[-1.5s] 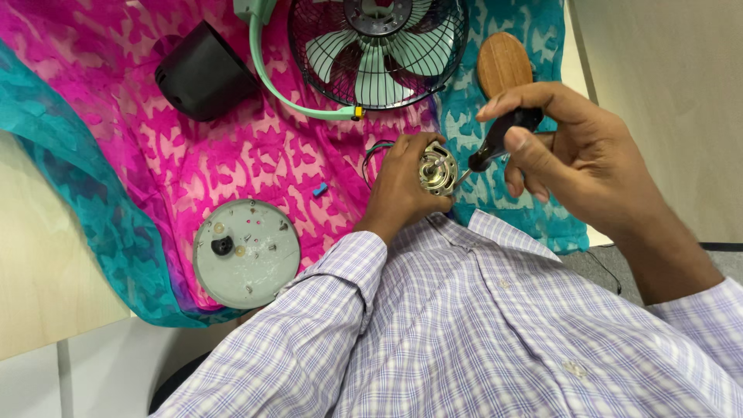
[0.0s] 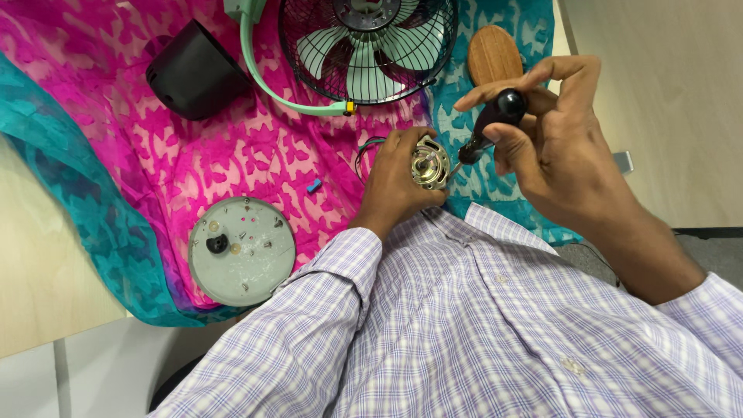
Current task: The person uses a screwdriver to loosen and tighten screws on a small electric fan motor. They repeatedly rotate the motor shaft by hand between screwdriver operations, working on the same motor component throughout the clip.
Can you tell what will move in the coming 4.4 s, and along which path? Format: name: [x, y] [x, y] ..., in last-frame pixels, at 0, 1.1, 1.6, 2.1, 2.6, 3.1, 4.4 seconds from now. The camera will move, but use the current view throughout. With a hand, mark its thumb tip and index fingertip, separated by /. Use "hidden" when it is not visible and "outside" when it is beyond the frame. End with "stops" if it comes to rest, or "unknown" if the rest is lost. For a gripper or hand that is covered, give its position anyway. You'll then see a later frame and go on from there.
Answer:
black-handled screwdriver: [485, 131] [480, 140] [472, 150] [480, 145] [475, 148] [478, 140] [488, 150]
right hand: [494, 120]/[524, 90] [478, 131]/[470, 101] [483, 151]/[463, 131] [497, 128]/[484, 126] [501, 151]/[474, 128] [494, 128]/[497, 96] [512, 152]/[517, 105]

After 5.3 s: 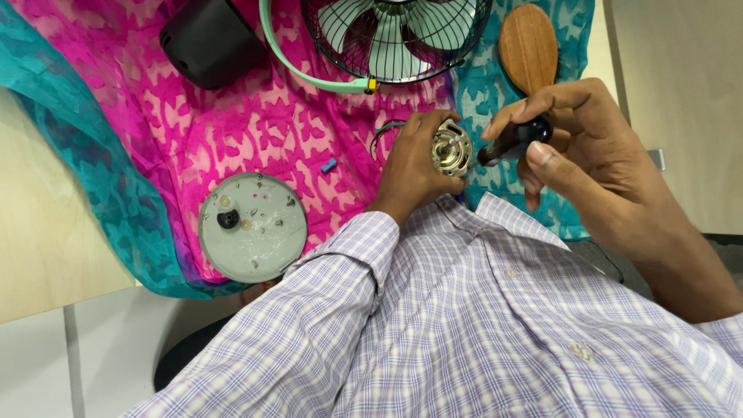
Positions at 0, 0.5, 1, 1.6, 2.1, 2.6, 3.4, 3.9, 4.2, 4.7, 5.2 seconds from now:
black-handled screwdriver: [506, 143] [505, 132] [518, 120] [524, 124] [536, 125] [544, 129] [532, 140] [531, 128] [534, 118] [539, 128] [533, 124]
right hand: [530, 154]/[524, 117] [520, 142]/[498, 117] [536, 135]/[524, 70] [544, 135]/[529, 78] [570, 129]/[562, 71] [574, 139]/[557, 76] [541, 148]/[530, 113] [542, 130]/[546, 89] [551, 108]/[542, 69] [548, 127]/[550, 90] [554, 130]/[555, 92]

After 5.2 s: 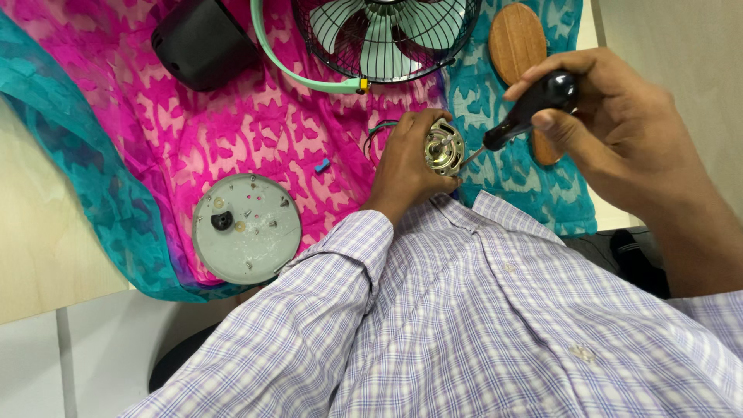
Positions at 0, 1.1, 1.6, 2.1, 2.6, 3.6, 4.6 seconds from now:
small metal fan motor: [442, 149] [436, 147] [427, 156] [426, 152] [429, 157] [420, 159] [422, 159]
black-handled screwdriver: [520, 117] [481, 139] stops
left hand: [457, 185]/[446, 116] [451, 145]/[424, 108] [458, 167]/[423, 126] [432, 143]/[403, 134] [426, 148]/[369, 133] [412, 148]/[396, 127] [413, 149]/[385, 145]
right hand: [541, 124]/[542, 86] [489, 156]/[474, 161] [473, 180]/[464, 180] [467, 170]/[461, 160] [465, 158]/[455, 148] [457, 167]/[449, 158] [461, 159]/[454, 147]

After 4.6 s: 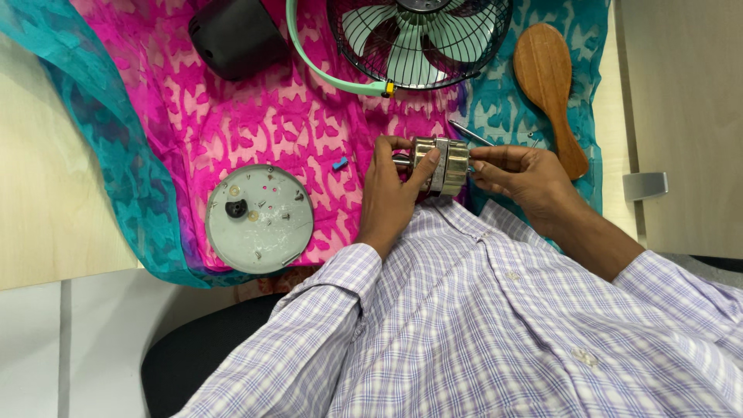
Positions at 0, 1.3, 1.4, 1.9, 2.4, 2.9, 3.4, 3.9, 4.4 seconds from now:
left hand: [435, 154]/[406, 149] [439, 154]/[433, 141] stops
right hand: [480, 169]/[473, 157] [456, 143]/[448, 135] [456, 144]/[448, 137] [455, 144]/[448, 127] [456, 146]/[449, 132] [458, 146]/[453, 128] [458, 148]/[453, 130] [455, 144]/[445, 132] [456, 142]/[446, 138]

